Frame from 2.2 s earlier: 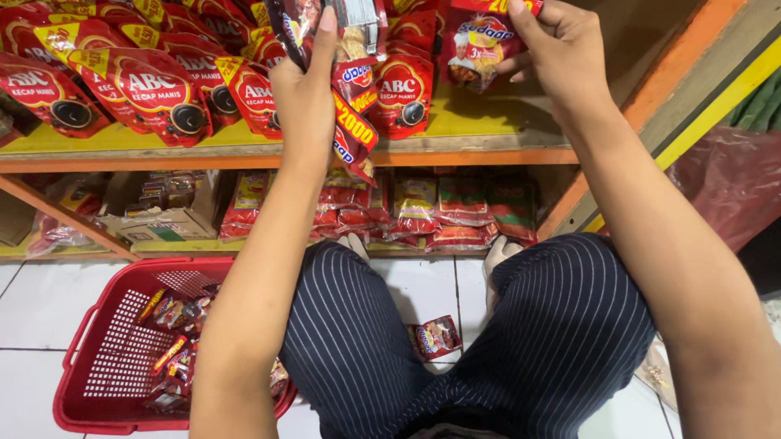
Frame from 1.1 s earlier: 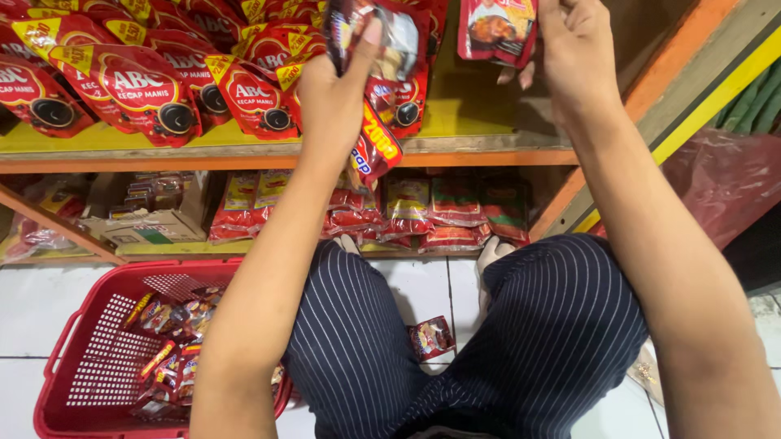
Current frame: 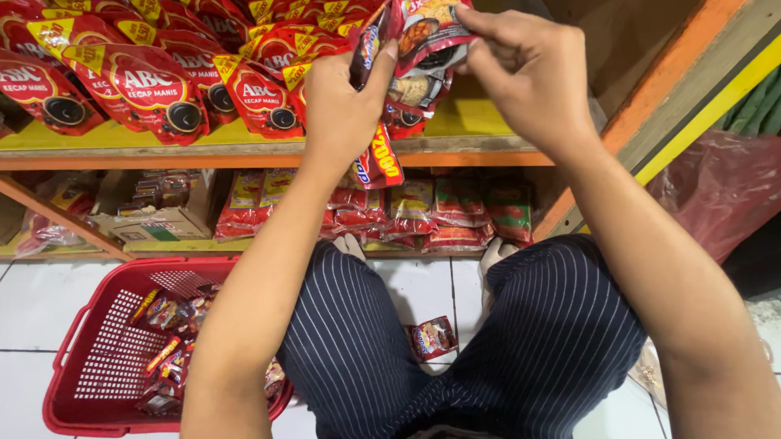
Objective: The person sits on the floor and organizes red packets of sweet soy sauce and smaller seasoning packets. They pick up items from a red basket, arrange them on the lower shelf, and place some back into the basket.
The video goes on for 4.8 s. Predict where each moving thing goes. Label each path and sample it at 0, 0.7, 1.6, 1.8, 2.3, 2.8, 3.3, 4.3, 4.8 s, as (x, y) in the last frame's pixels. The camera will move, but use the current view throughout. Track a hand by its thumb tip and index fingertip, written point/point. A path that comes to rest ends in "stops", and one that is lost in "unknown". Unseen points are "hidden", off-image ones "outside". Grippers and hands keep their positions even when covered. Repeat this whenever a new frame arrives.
red Sedaap sauce packet: (430, 27) (465, 69) (464, 76) (469, 67) (469, 55) (471, 24) stops
red Sedaap sauce packet: (417, 85) (408, 99) (398, 55) (412, 57) (433, 73) (468, 23) (390, 29) (474, 57) (468, 73)
red Sedaap sauce packet: (369, 51) (391, 72) (339, 36) (362, 40) (392, 48) (401, 70) (388, 78) (365, 59) (379, 74)
red Sedaap sauce packet: (375, 161) (375, 175) (364, 156) (374, 158) (385, 162) (382, 159) (383, 154) (351, 158) (355, 173)
left hand: (394, 47)/(373, 95) (414, 75)/(405, 81) (367, 34)/(363, 74) (390, 38)/(390, 44) (421, 49)/(421, 41) (396, 41)/(402, 84) (382, 35)/(395, 66) (368, 38)/(376, 71) (381, 56)/(387, 82)
right hand: (474, 39)/(459, 14) (491, 30)/(484, 41) (480, 58)/(473, 64) (486, 50)/(476, 54) (461, 64)/(464, 45) outside (399, 98)/(407, 79) (501, 20)/(489, 23) (469, 83)/(477, 68)

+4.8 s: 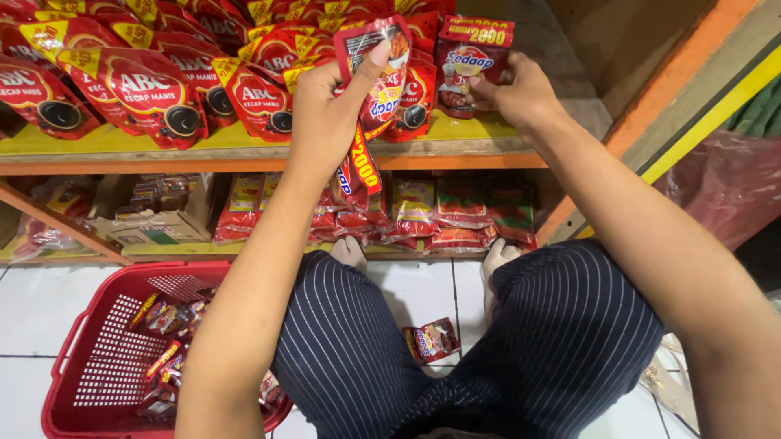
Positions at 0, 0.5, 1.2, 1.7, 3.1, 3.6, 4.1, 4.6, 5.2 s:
red Sedaap sauce packet: (470, 71) (449, 22) (449, 22) (449, 22) (449, 22) (449, 22) (449, 22) (449, 22) hidden
red Sedaap sauce packet: (379, 73) (394, 110) (442, 56) (457, 70) (468, 85) (463, 76) (443, 55) (443, 55) hidden
red Sedaap sauce packet: (356, 174) (362, 180) (355, 190) (371, 188) (379, 157) (374, 161) (376, 153) (419, 110) (431, 65)
left hand: (381, 55)/(388, 81) (401, 71)/(389, 104) (430, 119)/(421, 64) (444, 140)/(426, 69) (387, 30)/(401, 25) (384, 34)/(399, 35) (367, 17)/(388, 13) (379, 10)/(398, 5) (404, 33)/(410, 38)
right hand: (472, 80)/(479, 64) (520, 41)/(523, 54) outside (491, 22)/(477, 7) (478, 67)/(482, 70) (457, 102)/(491, 77) (471, 50)/(510, 16) (436, 80)/(436, 80) (464, 48)/(461, 52)

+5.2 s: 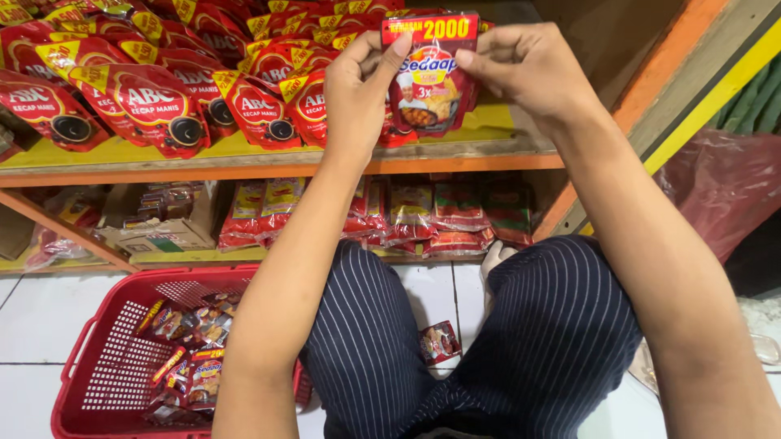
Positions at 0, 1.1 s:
red Sedaap sauce packet: (428, 73) (429, 133)
right hand: (460, 58)/(457, 62) (429, 96)/(430, 102)

